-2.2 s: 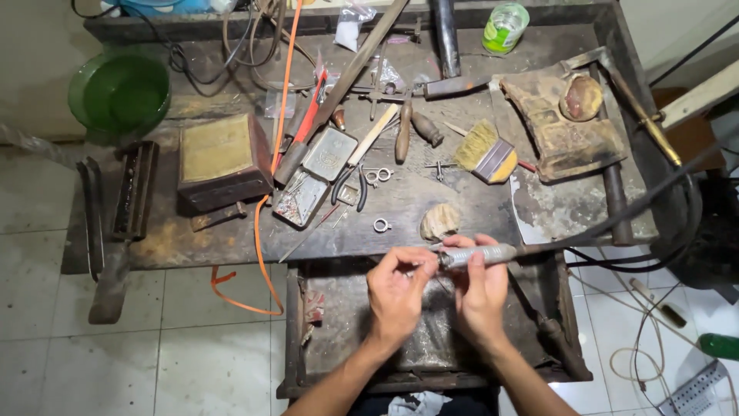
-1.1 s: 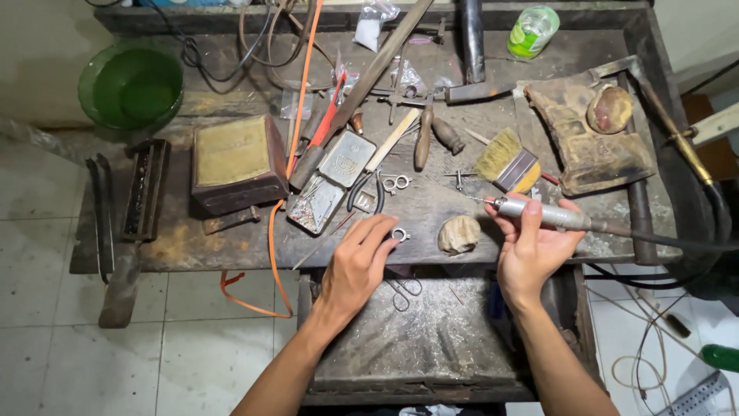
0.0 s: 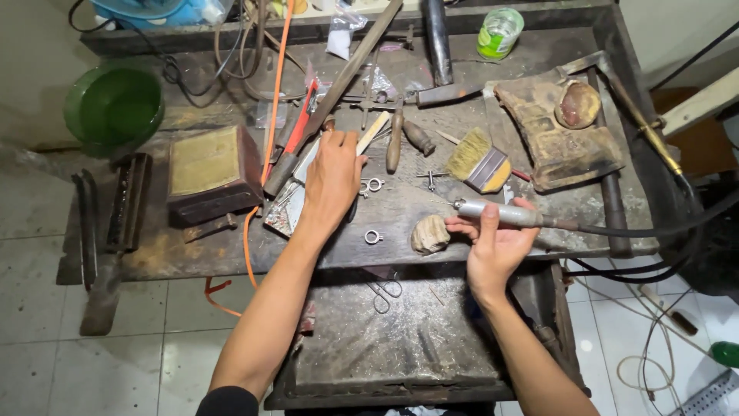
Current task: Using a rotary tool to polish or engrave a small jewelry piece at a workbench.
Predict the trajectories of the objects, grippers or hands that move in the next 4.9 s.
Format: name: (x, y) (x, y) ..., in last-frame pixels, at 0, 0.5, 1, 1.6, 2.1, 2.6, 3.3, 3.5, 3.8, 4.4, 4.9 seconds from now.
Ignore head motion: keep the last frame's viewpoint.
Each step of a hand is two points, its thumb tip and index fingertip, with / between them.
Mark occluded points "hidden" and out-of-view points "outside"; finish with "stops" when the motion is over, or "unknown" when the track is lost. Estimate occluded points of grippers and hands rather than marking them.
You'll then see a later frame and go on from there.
silver rotary tool handpiece: (499, 214) (507, 219) (490, 226) (484, 226) (485, 224) (505, 220) (522, 223) (538, 220) (545, 212) (507, 213) (504, 208)
silver ring: (372, 237) (372, 237) (372, 237) (372, 237) (372, 237) (372, 237) (406, 217) (437, 213) (435, 213) stops
white wax candle stick: (369, 135) (385, 177) (407, 208) (408, 211) (407, 210) (373, 125) (382, 133) stops
left hand: (363, 160)/(357, 145) (386, 200)/(382, 175) (405, 221)/(403, 198) (406, 224)/(405, 202) (405, 224)/(403, 202) (374, 153)/(371, 137) (411, 225)/(416, 206) (434, 217)/(443, 195) (431, 217)/(440, 198) (428, 221)/(435, 207) (427, 217)/(431, 209)
right hand: (496, 205)/(519, 199) (506, 210)/(526, 207) (494, 220)/(513, 216) (476, 218)/(500, 214) (479, 218)/(505, 214) (497, 211)/(520, 208) (518, 208)/(537, 210) (535, 204)/(559, 205) (547, 197)/(566, 196) (516, 214)/(523, 212) (437, 158)/(445, 139)

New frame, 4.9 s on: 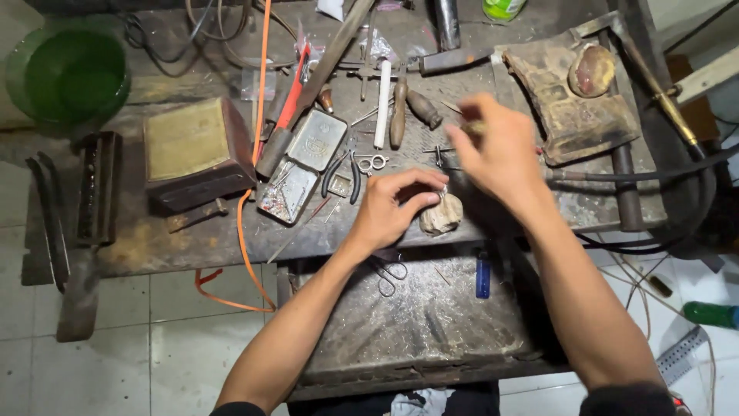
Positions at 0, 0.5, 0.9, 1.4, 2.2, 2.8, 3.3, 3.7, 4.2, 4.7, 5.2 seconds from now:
short graver with bulbous wooden handle: (424, 109) (469, 128) (489, 213) (489, 204) (485, 205) (483, 204) (477, 202) hidden hidden hidden hidden
left hand: (441, 195)/(446, 187) (446, 198)/(451, 192) (448, 193)/(456, 184) (450, 191)/(454, 174) (447, 197)/(444, 193) stops
right hand: (449, 130)/(458, 109) (466, 141)/(453, 115) (478, 216)/(467, 197) (470, 205)/(460, 188) (466, 204)/(464, 201) (465, 203)/(464, 201) (465, 209)/(467, 208) (468, 211)/(477, 207) (480, 212)/(479, 205) (476, 207)/(473, 204) (466, 206)/(477, 200)

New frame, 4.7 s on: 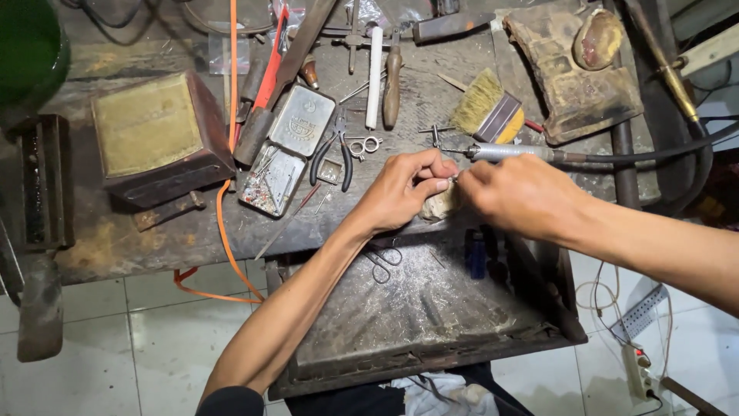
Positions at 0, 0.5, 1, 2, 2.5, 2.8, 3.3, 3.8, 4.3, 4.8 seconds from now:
silver rotary tool handpiece: (512, 151) (512, 151) hidden hidden (510, 153) (530, 161) (545, 171) (548, 187) (538, 187) (538, 189)
short graver with bulbous wooden handle: hidden hidden hidden (476, 110) (490, 104) stops
left hand: (450, 184)/(448, 180) (448, 184)/(447, 180) (447, 183)/(447, 176) (445, 182)/(450, 166) (453, 185)/(444, 170) (445, 186)/(446, 175) (453, 178)/(457, 166) stops
right hand: (480, 191)/(477, 188) (469, 190)/(480, 183) (478, 167)/(489, 161) (468, 124)/(467, 84) (496, 159)/(506, 144) (524, 145)/(539, 141) (526, 163)/(567, 152) (518, 178)/(557, 175) (509, 179)/(546, 176) (513, 178)/(549, 175)

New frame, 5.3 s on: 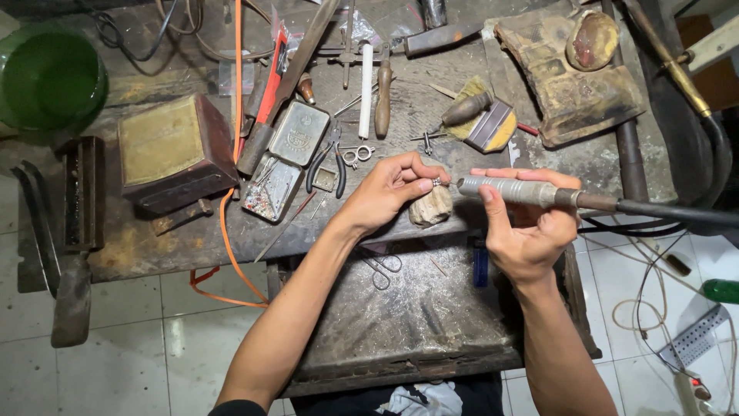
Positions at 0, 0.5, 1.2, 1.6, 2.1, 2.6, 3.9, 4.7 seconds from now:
silver rotary tool handpiece: (512, 191) (499, 190) (505, 182) (508, 181) (527, 192) (550, 180) (526, 158) (513, 190)
right hand: (481, 181)/(519, 176) (465, 178)/(500, 173) (468, 176)/(499, 171) (471, 173)/(503, 169) (494, 176)/(529, 172) (533, 169)/(565, 168) (512, 143)/(538, 138) (484, 174)/(513, 177)

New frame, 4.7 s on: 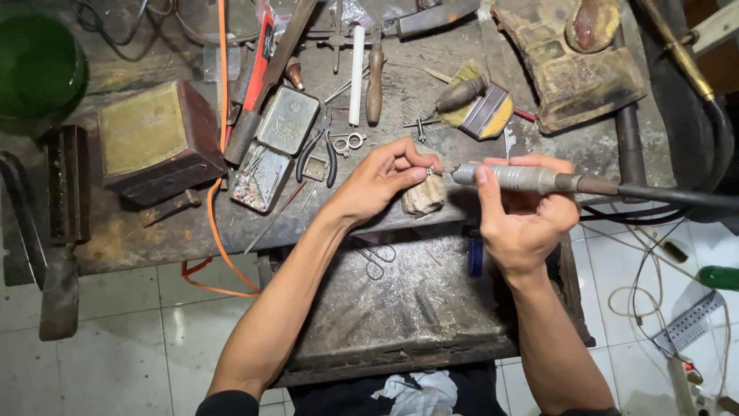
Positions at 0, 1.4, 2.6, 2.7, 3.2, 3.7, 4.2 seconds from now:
silver rotary tool handpiece: (508, 178) (495, 181) (491, 114) (471, 104) (407, 82) (523, 129) (510, 167)
right hand: (478, 161)/(508, 164) (463, 169)/(497, 166) (462, 106)/(488, 97) (446, 99)/(468, 88) (388, 83)/(410, 69) (508, 120)/(538, 112) (482, 154)/(508, 151)

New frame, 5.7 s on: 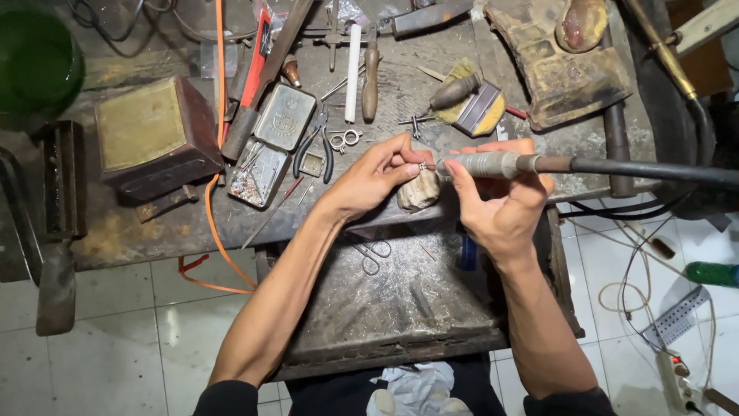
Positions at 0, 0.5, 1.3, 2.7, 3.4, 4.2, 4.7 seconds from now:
silver rotary tool handpiece: (483, 165) (487, 165) (493, 168) (483, 168) (485, 162) (508, 166) (513, 166)
silver ring: (423, 166) (422, 167) (421, 166) (422, 167) (422, 163) (421, 164) (412, 150)
left hand: (419, 169)/(416, 162) (417, 169)/(417, 162) (418, 168)/(421, 160) (419, 170)/(420, 162) (419, 169)/(418, 163) (416, 167)/(418, 154) (403, 143)/(411, 132)
right hand: (452, 158)/(483, 153) (461, 155)/(490, 152) (470, 156)/(496, 153) (451, 158)/(482, 152) (455, 156)/(485, 152) (475, 148)/(501, 151) (481, 147)/(508, 148)

